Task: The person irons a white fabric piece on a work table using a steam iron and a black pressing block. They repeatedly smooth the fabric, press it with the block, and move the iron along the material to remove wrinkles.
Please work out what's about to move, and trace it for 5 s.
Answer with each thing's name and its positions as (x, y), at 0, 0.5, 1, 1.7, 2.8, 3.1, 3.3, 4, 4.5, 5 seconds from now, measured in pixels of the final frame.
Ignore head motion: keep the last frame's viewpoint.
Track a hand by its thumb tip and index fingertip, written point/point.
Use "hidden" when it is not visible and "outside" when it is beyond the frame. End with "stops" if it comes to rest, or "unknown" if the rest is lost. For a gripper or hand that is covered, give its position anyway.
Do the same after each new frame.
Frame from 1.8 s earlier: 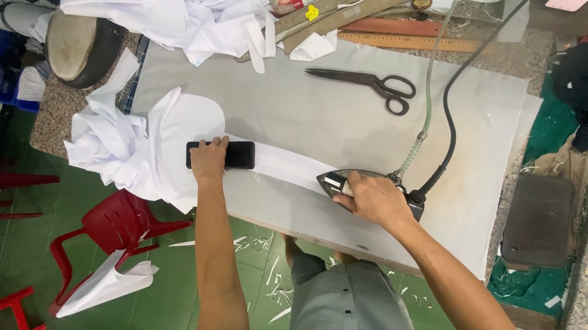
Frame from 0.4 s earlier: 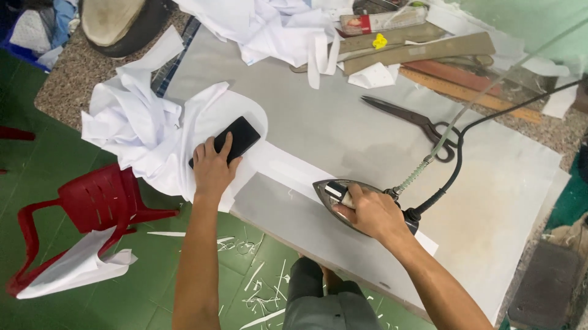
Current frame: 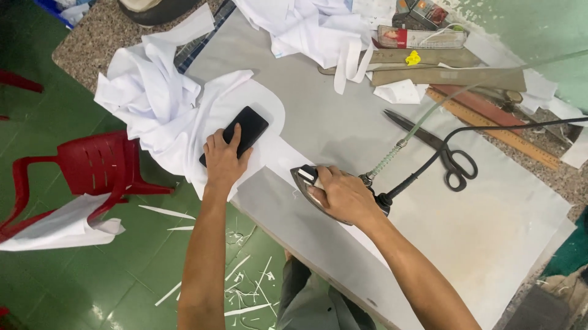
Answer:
steam iron: (336, 195) (354, 213) (369, 226) (357, 209) (302, 173) (301, 173) (299, 173) (302, 170) (306, 167) (322, 186)
black pressing block: (235, 138) (353, 277) (421, 277) (427, 279) (409, 247) (405, 240) (404, 239) (288, 245) (189, 180) (242, 172)
left hand: (251, 149)/(238, 128) (358, 297)/(348, 270) (427, 293)/(438, 288) (435, 298)/(450, 284) (425, 302)/(426, 300) (423, 295)/(426, 295) (423, 284)/(427, 286) (280, 266)/(290, 239) (171, 183)/(199, 175) (247, 181)/(236, 159)
right hand: (313, 192)/(320, 174) (326, 198)/(342, 194) (341, 214)/(361, 211) (332, 198)/(352, 194) (280, 166)/(295, 160) (278, 165)/(294, 161) (276, 163)/(294, 161) (273, 163)/(291, 157) (271, 164)/(290, 157) (293, 183)/(309, 176)

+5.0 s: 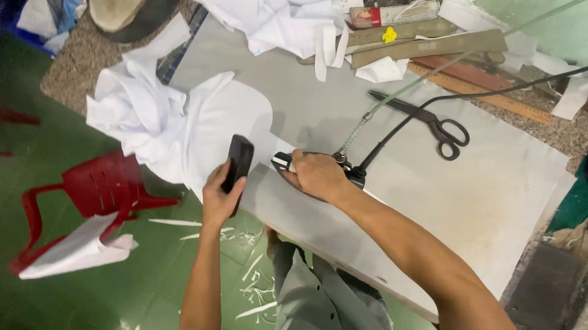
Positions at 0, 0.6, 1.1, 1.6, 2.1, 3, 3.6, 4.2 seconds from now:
steam iron: (315, 175) (417, 236) (436, 250) (435, 252) (434, 253) (391, 226) (480, 300) (562, 295)
black pressing block: (236, 172) (303, 177) (278, 162) (320, 179) (291, 168) (271, 150) (399, 232) (411, 208)
left hand: (242, 180)/(228, 161) (298, 194)/(321, 168) (274, 181)/(292, 152) (311, 195)/(333, 171) (287, 185)/(306, 156) (266, 165)/(286, 139) (389, 245)/(412, 227) (400, 221)/(422, 204)
right hand: (286, 176)/(301, 167) (394, 234)/(410, 227) (413, 247)/(427, 238) (413, 248)/(426, 241) (411, 247)/(423, 239) (365, 209)/(381, 210) (475, 277)/(486, 282) (575, 288)/outside

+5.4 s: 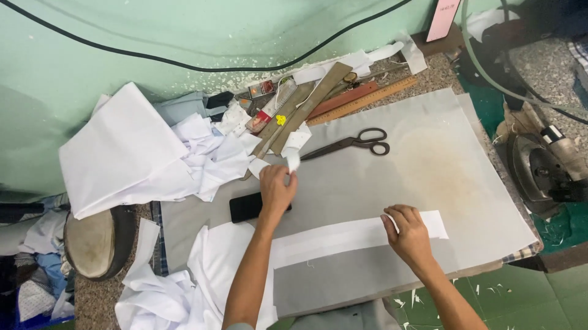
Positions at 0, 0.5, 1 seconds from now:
narrow white collar strip: (290, 161) (406, 277) (377, 269)
left hand: (293, 173)/(290, 175) (406, 288)/(411, 286) (316, 290)/(311, 295)
right hand: (381, 217)/(384, 212) (417, 252)/(407, 256) (432, 256)/(425, 256)

